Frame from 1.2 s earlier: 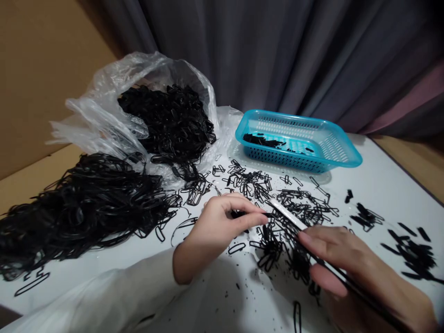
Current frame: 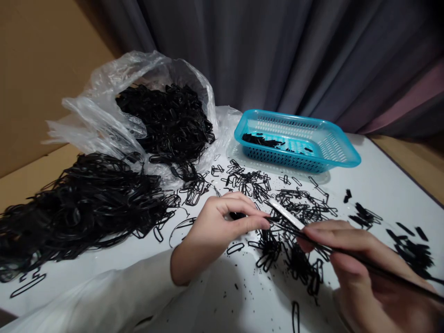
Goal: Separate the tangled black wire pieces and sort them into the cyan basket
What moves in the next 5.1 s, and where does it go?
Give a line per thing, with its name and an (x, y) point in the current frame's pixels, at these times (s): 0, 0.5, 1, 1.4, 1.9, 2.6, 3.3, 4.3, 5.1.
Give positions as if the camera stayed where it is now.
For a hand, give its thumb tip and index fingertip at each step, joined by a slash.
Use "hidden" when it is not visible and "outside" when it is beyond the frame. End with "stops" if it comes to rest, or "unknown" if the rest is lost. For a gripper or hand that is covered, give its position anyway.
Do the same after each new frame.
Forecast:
black tweezers: (364, 265) (356, 229) (314, 226) (323, 226) (320, 255) (296, 216) (284, 235) (328, 204) (356, 259)
small black rubber piece: (270, 220) (275, 229) (278, 239) (282, 240) (278, 233) (270, 230) (264, 228) (268, 223) (268, 222)
left hand: (267, 223)/(271, 227) (273, 230)/(277, 232) (281, 241)/(285, 238) (283, 243)/(286, 238) (277, 233)/(280, 233) (256, 224)/(262, 229) (257, 228)/(261, 232) (268, 226)/(264, 222) (267, 225)/(264, 224)
right hand: (334, 252)/(312, 243) (332, 223)/(308, 226) (318, 212)/(298, 229) (335, 203)/(326, 222) (286, 244)/(284, 243) (279, 214)/(275, 215) (281, 233)/(271, 233) (303, 215)/(302, 203) (317, 251)/(313, 244)

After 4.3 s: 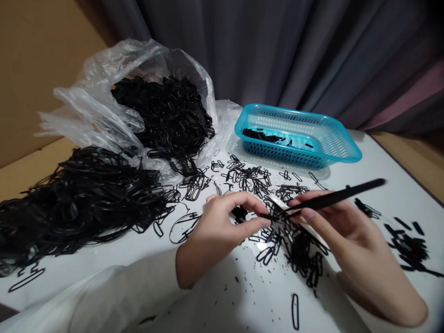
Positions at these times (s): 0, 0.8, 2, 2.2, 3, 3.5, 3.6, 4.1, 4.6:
black tweezers: (330, 198) (358, 252) (316, 209) (308, 211) (313, 211) (286, 222) (286, 222) (348, 209) (363, 234)
small black rubber piece: (269, 217) (269, 217) (272, 224) (272, 224) (272, 222) (278, 229) (278, 230) (274, 221) (275, 225)
left hand: (269, 220)/(265, 217) (268, 219)/(265, 218) (272, 224)/(269, 225) (272, 224)/(270, 226) (273, 223)/(269, 223) (276, 229)/(274, 230) (278, 230)/(277, 232) (274, 221)/(271, 221) (273, 227)/(271, 227)
right hand: (305, 209)/(303, 198) (318, 245)/(316, 238) (304, 210)/(302, 208) (300, 211)/(296, 209) (303, 211)/(300, 212) (291, 217)/(290, 218) (291, 218)/(289, 219) (329, 213)/(327, 206) (321, 235)/(328, 229)

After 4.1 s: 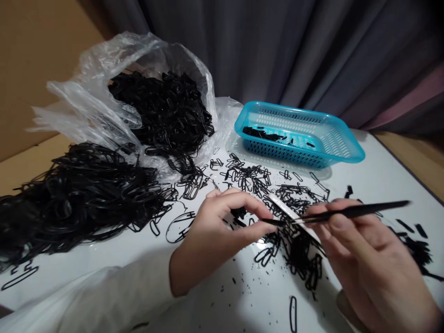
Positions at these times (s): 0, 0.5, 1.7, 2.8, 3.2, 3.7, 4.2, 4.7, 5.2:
black tweezers: (350, 212) (367, 238) (356, 225) (313, 219) (343, 206) (336, 217) (397, 127) (300, 218) (292, 232)
small black rubber piece: (273, 222) (274, 227) (274, 230) (278, 233) (278, 232) (308, 179) (332, 134) hidden hidden
left hand: (273, 223)/(269, 222) (271, 228)/(270, 229) (274, 233)/(267, 233) (280, 235)/(272, 233) (279, 234)/(278, 232) (257, 198)/(260, 208) (265, 216)/(266, 223) (260, 209)/(267, 219) (259, 211)/(265, 223)
right hand: (330, 215)/(329, 208) (322, 238)/(329, 232) (311, 230)/(311, 226) (308, 218)/(303, 219) (313, 227)/(304, 217) (296, 234)/(293, 233) (334, 144)/(331, 146) (287, 222)/(280, 222) (288, 235)/(275, 233)

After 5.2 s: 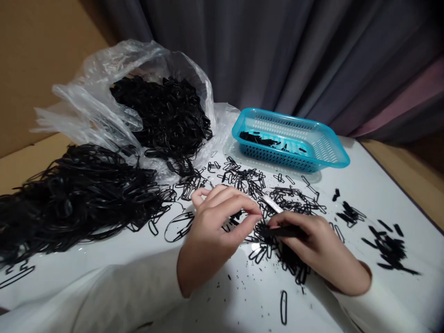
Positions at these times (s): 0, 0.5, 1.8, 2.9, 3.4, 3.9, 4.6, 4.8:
black tweezers: (283, 231) (304, 219) (356, 263) hidden (347, 290) (343, 300) (349, 293) (357, 278)
left hand: (254, 211)/(258, 221) (266, 226)/(272, 229) (266, 225)/(269, 230) (266, 227)/(271, 230) (268, 233)/(270, 235) (268, 231)/(271, 233) (267, 230)/(271, 235) (267, 231)/(270, 237)
right hand: (280, 234)/(268, 232) (277, 225)/(273, 235) (314, 257)/(316, 244) unknown

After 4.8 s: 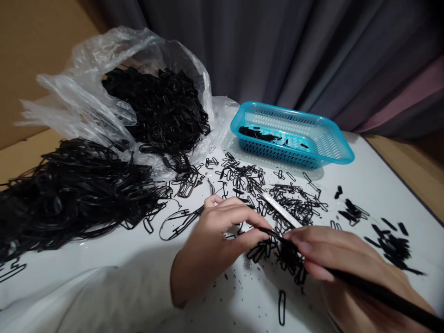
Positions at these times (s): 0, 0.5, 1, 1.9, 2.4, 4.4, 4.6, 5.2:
black tweezers: (364, 285) (322, 218) (372, 203) (353, 122) (271, 194) (347, 253) (353, 244) (344, 255)
small black rubber piece: (268, 232) (268, 236) (268, 229) (318, 126) hidden hidden hidden hidden
left hand: (265, 230)/(268, 237) (269, 236)/(271, 240) (267, 231)/(269, 233) (252, 208)/(264, 206) (231, 187)/(238, 174) (253, 211)/(256, 220) (254, 213)/(258, 218) (255, 218)/(259, 219)
right hand: (305, 262)/(301, 256) (306, 217)/(298, 220) (328, 215)/(319, 218) (317, 134)/(322, 141) (260, 205)/(258, 202) (303, 237)/(314, 227) (308, 232)/(313, 219) (307, 247)/(313, 236)

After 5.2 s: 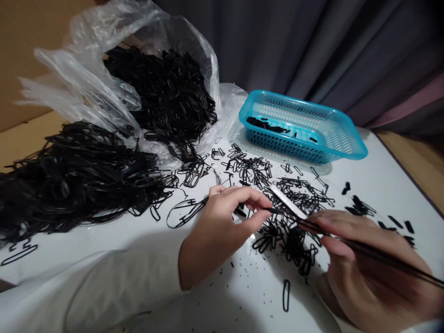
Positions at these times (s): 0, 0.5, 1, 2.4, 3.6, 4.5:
black tweezers: (364, 250) (358, 280) hidden hidden (307, 211) (302, 216)
small black rubber piece: (271, 210) (274, 212) (280, 221) (281, 221) (286, 224) (284, 226)
left hand: (264, 210)/(268, 211) (265, 211)/(271, 214) (270, 218)/(274, 220) (272, 219)/(277, 220) (277, 221)/(279, 222) (275, 223)/(278, 224)
right hand: (321, 240)/(332, 230) (314, 257)/(311, 238) unknown

